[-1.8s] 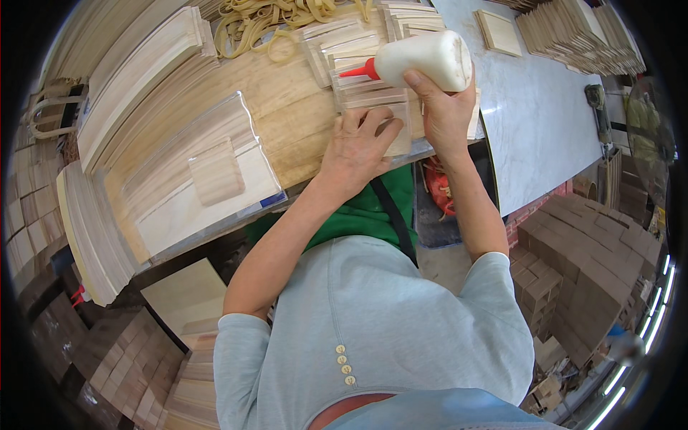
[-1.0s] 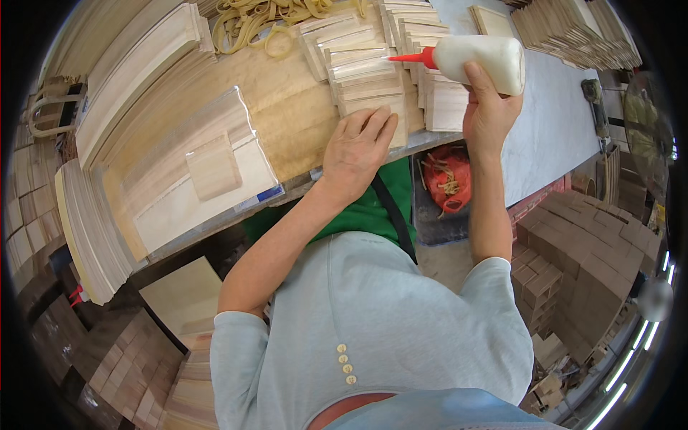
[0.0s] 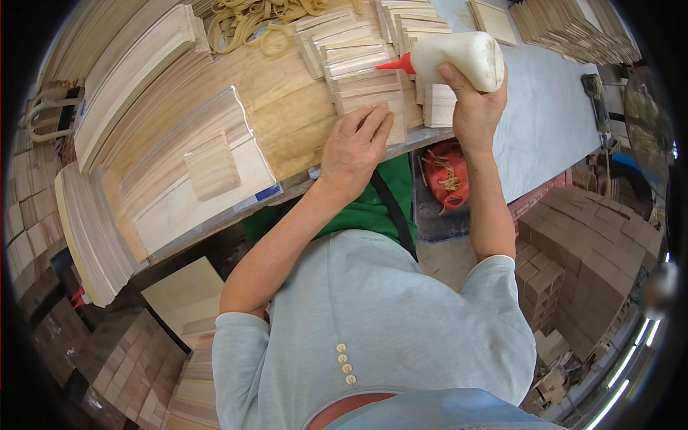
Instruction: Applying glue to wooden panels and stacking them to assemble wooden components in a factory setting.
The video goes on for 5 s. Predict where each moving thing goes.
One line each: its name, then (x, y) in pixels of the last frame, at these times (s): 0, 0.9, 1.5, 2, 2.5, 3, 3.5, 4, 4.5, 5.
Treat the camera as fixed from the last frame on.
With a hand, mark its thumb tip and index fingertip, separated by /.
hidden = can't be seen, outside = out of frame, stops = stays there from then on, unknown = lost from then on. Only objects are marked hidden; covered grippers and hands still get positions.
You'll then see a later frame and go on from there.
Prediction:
white glue bottle with red nozzle: (454, 59) (421, 74) (466, 78) (443, 94) (444, 96) (508, 106) (548, 97) outside outside outside
left hand: (378, 149)/(392, 115) (376, 145)/(387, 116) (373, 145)/(388, 118) (374, 143)/(387, 118) (374, 144)/(386, 120) (370, 144)/(384, 117) (420, 152)/(439, 110) (443, 125)/(452, 99) stops
right hand: (439, 64)/(469, 47) (403, 86)/(439, 57) (453, 85)/(484, 66) (433, 103)/(460, 76) (425, 106)/(460, 79) (510, 108)/(523, 93) (556, 101)/(554, 86) outside outside outside

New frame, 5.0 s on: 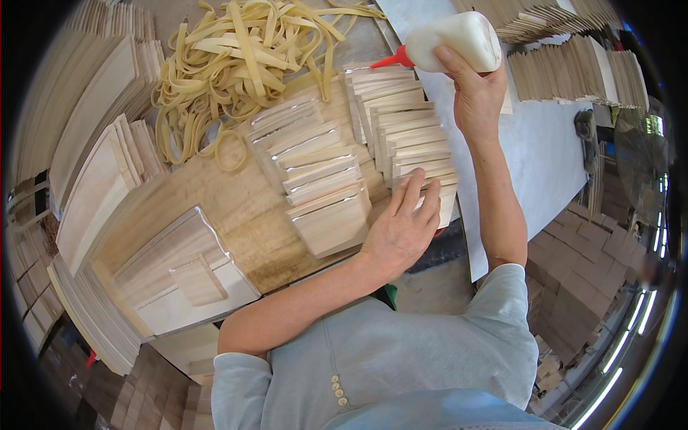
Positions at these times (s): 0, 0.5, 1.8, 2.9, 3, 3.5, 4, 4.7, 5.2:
white glue bottle with red nozzle: (450, 44) (497, 61) (507, 88) (493, 94) (501, 94) (477, 111) (494, 116) (482, 134) (503, 136)
right hand: (441, 49)/(461, 29) (487, 63)/(504, 45) (503, 90)/(515, 73) (486, 98)/(506, 81) (494, 98)/(515, 82) (472, 120)/(491, 96) (485, 122)/(506, 103) (475, 142)/(492, 118) (496, 142)/(518, 124)

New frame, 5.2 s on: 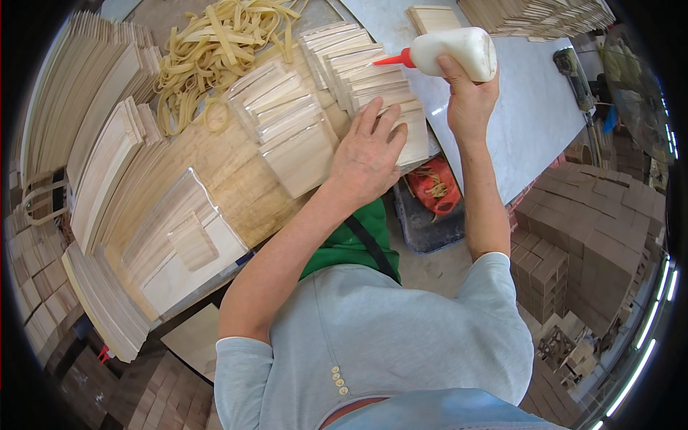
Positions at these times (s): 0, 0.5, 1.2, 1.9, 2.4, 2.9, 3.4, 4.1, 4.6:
white glue bottle with red nozzle: (450, 53) (453, 67) (436, 57) (437, 75) (440, 71) (484, 75) (439, 88) (489, 89) (497, 104)
right hand: (441, 56)/(464, 42) (451, 70)/(465, 52) (425, 63)/(450, 45) (430, 83)/(448, 60) (431, 79)/(452, 58) (476, 80)/(496, 65) (430, 97)/(451, 74) (484, 94)/(504, 81) (495, 108)/(506, 89)

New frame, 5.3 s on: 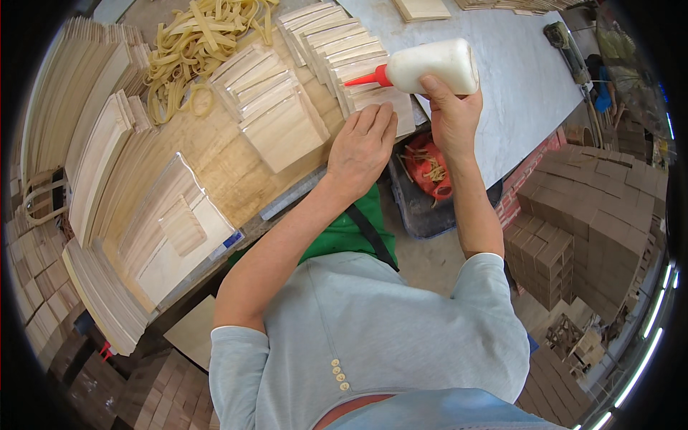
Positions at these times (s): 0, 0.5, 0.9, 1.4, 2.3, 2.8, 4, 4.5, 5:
white glue bottle with red nozzle: (430, 68) (450, 67) (483, 70) (439, 86) (512, 102) (522, 107) (207, 104) (175, 116) (175, 116)
left hand: (384, 142)/(392, 114) (382, 142)/(391, 114) (382, 141)/(392, 114) (383, 139)/(392, 114) (382, 135)/(392, 112) (374, 103)/(383, 77) (273, 267)/(262, 253) (277, 278)/(277, 275) (274, 272)/(274, 270)
right hand: (422, 77)/(441, 54) (441, 73)/(463, 54) (480, 73)/(497, 60) (436, 93)/(453, 71) (514, 105)/(519, 90) (541, 116)/(525, 93) (218, 103)/(204, 96) (195, 166)/(173, 153) (241, 215)/(244, 212)

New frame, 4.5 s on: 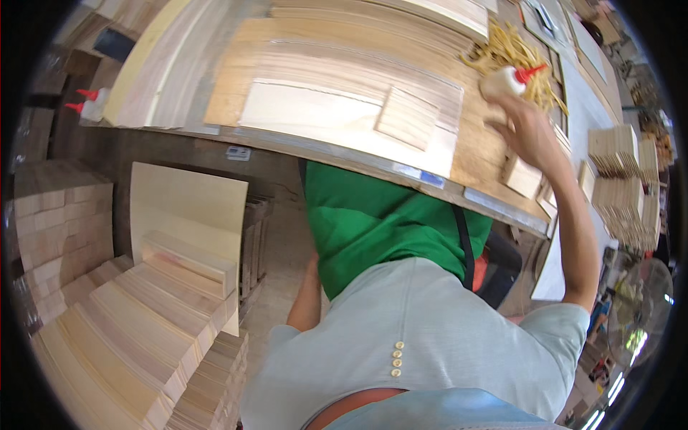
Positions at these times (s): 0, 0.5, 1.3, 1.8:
left hand: (311, 236)/(310, 234) (318, 230)/(315, 228) (155, 102)/(152, 92) (156, 51)/(140, 43)
right hand: (488, 122)/(484, 95) (469, 180)/(466, 179) (427, 188)/(424, 185) (450, 217)/(447, 211)

